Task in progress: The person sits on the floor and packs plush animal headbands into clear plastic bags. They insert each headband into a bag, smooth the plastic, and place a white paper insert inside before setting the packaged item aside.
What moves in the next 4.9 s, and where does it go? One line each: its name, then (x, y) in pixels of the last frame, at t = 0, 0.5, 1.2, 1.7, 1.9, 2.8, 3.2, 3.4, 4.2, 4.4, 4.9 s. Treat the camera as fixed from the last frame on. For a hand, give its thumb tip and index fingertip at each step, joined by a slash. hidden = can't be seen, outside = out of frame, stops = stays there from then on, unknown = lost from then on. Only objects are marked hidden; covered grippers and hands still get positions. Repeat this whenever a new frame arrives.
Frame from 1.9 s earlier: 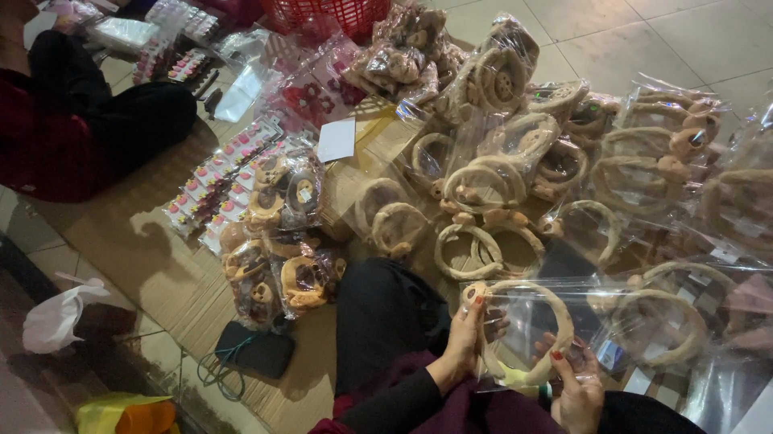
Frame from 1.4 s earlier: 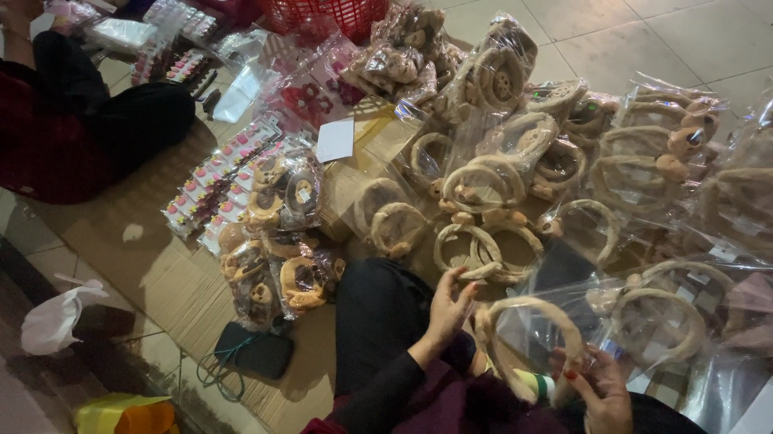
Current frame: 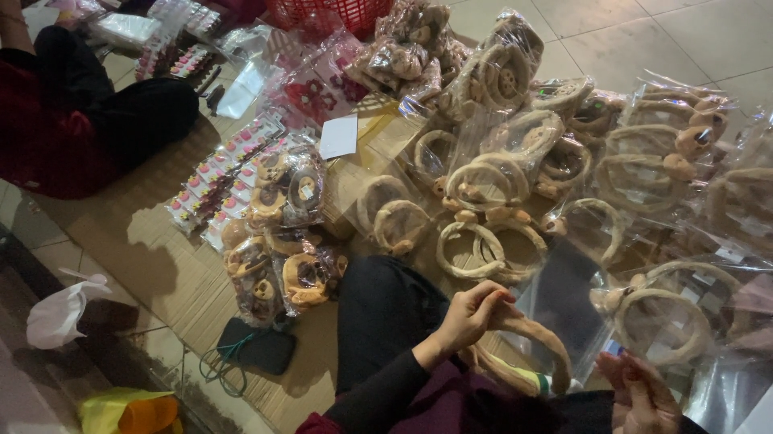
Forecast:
plush headband in clear bag: (519, 351) (527, 351) (524, 350) (524, 349) (524, 349) (572, 356) (675, 342) (665, 335) (637, 311) (621, 297) (601, 238)
left hand: (500, 291)/(512, 301) (496, 293)/(508, 302) (493, 290)/(506, 300) (492, 288)/(504, 298) (491, 288)/(504, 298) (497, 300)/(496, 289) outside/(517, 417) (518, 431)/(529, 378) (487, 406)/(503, 404) (495, 410)/(522, 411) (512, 411)/(530, 424)
right hand: (628, 377)/(628, 361) (580, 389)/(588, 346) (575, 375)/(580, 353) (575, 372)/(577, 353) (577, 374)/(577, 353) (661, 396)/(658, 383) (753, 404)/(751, 398) (751, 386)/(756, 379) (729, 348)/(726, 340) (702, 323)/(700, 312) (664, 248)/(667, 237)

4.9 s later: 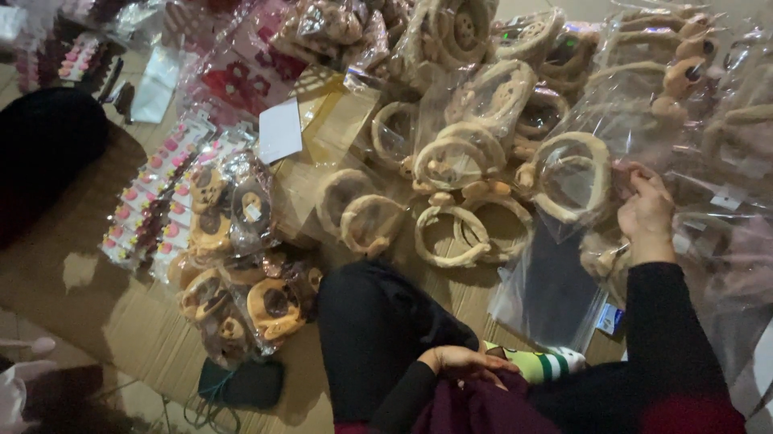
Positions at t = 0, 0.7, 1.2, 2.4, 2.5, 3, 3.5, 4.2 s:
left hand: (501, 362)/(520, 369) (502, 363)/(517, 370) (495, 358)/(499, 371) (495, 358)/(498, 371) (495, 358)/(497, 373) (494, 358)/(497, 372) (492, 357)/(505, 354) (502, 332)/(517, 310)
right hand: (633, 175)/(636, 164) (515, 312)/(514, 299) (488, 316)/(482, 311) (486, 319)/(480, 313) (486, 318)/(481, 312) (485, 320)/(478, 315) (506, 304)/(509, 291) (533, 339)/(532, 332)

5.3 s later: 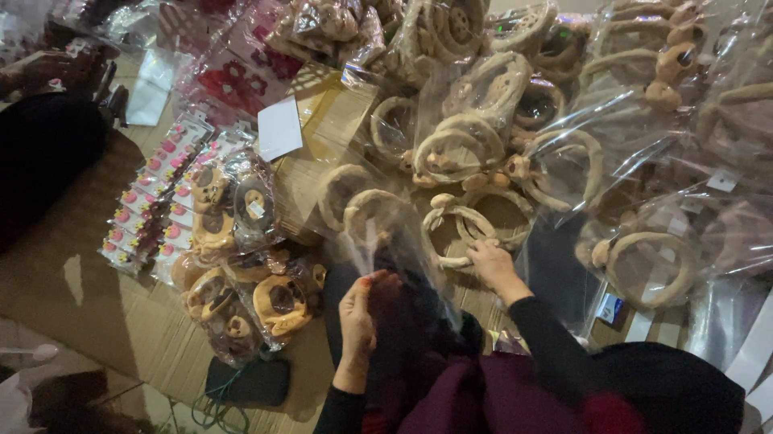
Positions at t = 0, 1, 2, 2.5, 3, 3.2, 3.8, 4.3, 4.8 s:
plush headband with flower bear face: (459, 234) (598, 250) (616, 241) (601, 251) (581, 255) (559, 267) (555, 292) (542, 295) (550, 313)
clear plastic bag: (393, 259) (524, 283) (531, 302) (535, 292) (543, 280) (539, 284) (539, 291) (530, 294) (532, 307)
left hand: (366, 281)/(383, 274) (470, 254)/(483, 250) (490, 268)/(501, 264) (496, 271)/(505, 270) (519, 294)/(522, 268) (518, 280)/(512, 265) (489, 321)/(517, 260) (492, 304)/(506, 276) (492, 314)/(509, 251)
right hand: (477, 261)/(471, 255) (607, 249)/(588, 250) (638, 256)/(636, 243) (645, 241)/(619, 234) (624, 244)/(616, 257) (609, 265)/(596, 240) (592, 273)/(587, 247) (579, 283)/(578, 253) (577, 280)/(563, 258)

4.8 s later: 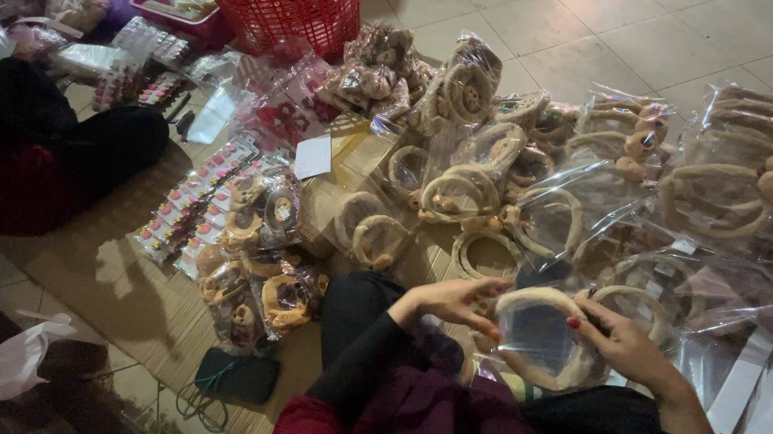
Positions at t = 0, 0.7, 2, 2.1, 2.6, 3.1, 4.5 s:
plush headband with flower bear face: (543, 338) (538, 346) (535, 322) (534, 320) (518, 316) (507, 318) (501, 336)
clear plastic bag: (529, 341) (518, 350) (516, 321) (522, 321) (518, 322) (510, 323) (508, 339)
left hand: (492, 336)/(512, 287) (492, 337)/(503, 319) (471, 269)/(480, 246) (472, 273)/(486, 254) (488, 295)/(500, 267) (499, 314)/(511, 292) (482, 316)/(478, 309)
right hand: (572, 322)/(561, 304) (580, 333)/(565, 309) (578, 348)/(564, 332) (576, 348)/(563, 333) (563, 348)/(547, 333) (545, 356)/(530, 349) (582, 350)/(569, 333)

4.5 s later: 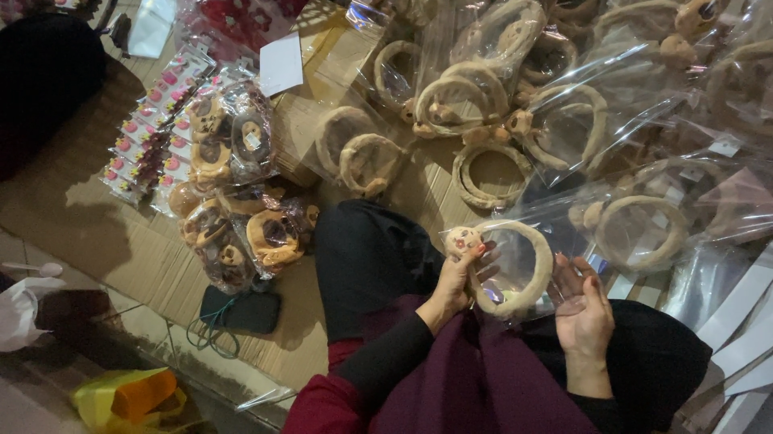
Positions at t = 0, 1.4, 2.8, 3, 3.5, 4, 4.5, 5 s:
plush headband with flower bear face: (505, 266) (729, 292) (509, 263) (488, 225) (437, 193) stops
clear plastic bag: (512, 269) (728, 295) (518, 262) (501, 230) (440, 196) stops
clear plastic bag: hidden hidden hidden hidden hidden (521, 255) (508, 280) (502, 287)
left hand: (484, 247)/(481, 239) (464, 255)/(469, 254) (468, 212)/(473, 214) (427, 198)/(432, 198) (387, 203)/(389, 201) (439, 228)/(416, 201) (487, 299)/(490, 266) (487, 302)/(492, 296)
right hand: (592, 278)/(579, 260) outside (601, 245)/(589, 229) (613, 252)/(605, 232) (590, 266)/(583, 255) (510, 285)/(514, 265) (506, 303)/(504, 293) (514, 295)/(510, 285)

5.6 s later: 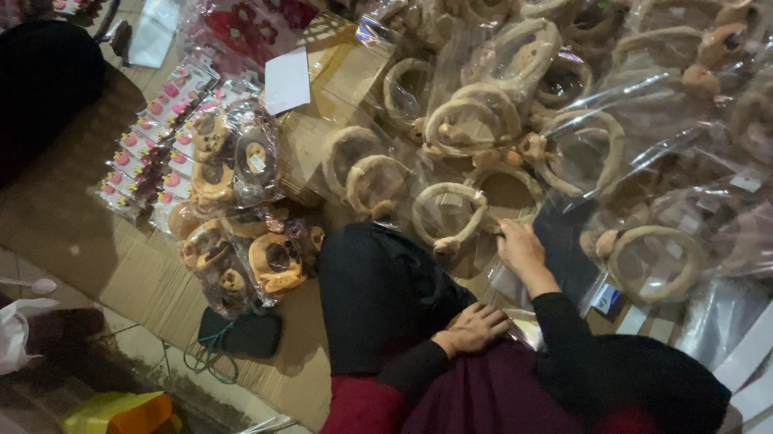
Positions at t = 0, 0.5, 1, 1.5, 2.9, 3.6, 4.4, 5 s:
plush headband with brown-snouted face: (504, 195) (503, 197) (503, 188) (514, 183) (647, 269) (679, 267) outside outside
tan plush animal headband: (505, 201) (505, 204) (502, 199) (501, 197) (520, 266) stops
clear plastic bag: (517, 325) (508, 313) (517, 320) (518, 316) (524, 338) (533, 346) (539, 281) (538, 280)
left hand: (500, 336)/(506, 327) (500, 333)/(511, 325) (501, 329)/(512, 322) (501, 328)/(507, 321) (500, 337)/(501, 324) (501, 356)/(504, 345) (509, 272)/(515, 256) (510, 260)/(511, 265)
right hand: (499, 241)/(500, 227) (479, 232)/(485, 220) (488, 223)/(489, 222) (530, 214)/(535, 209) (680, 326)/(634, 286) (674, 327)/(653, 322) (755, 351)/outside (765, 312)/(752, 288)

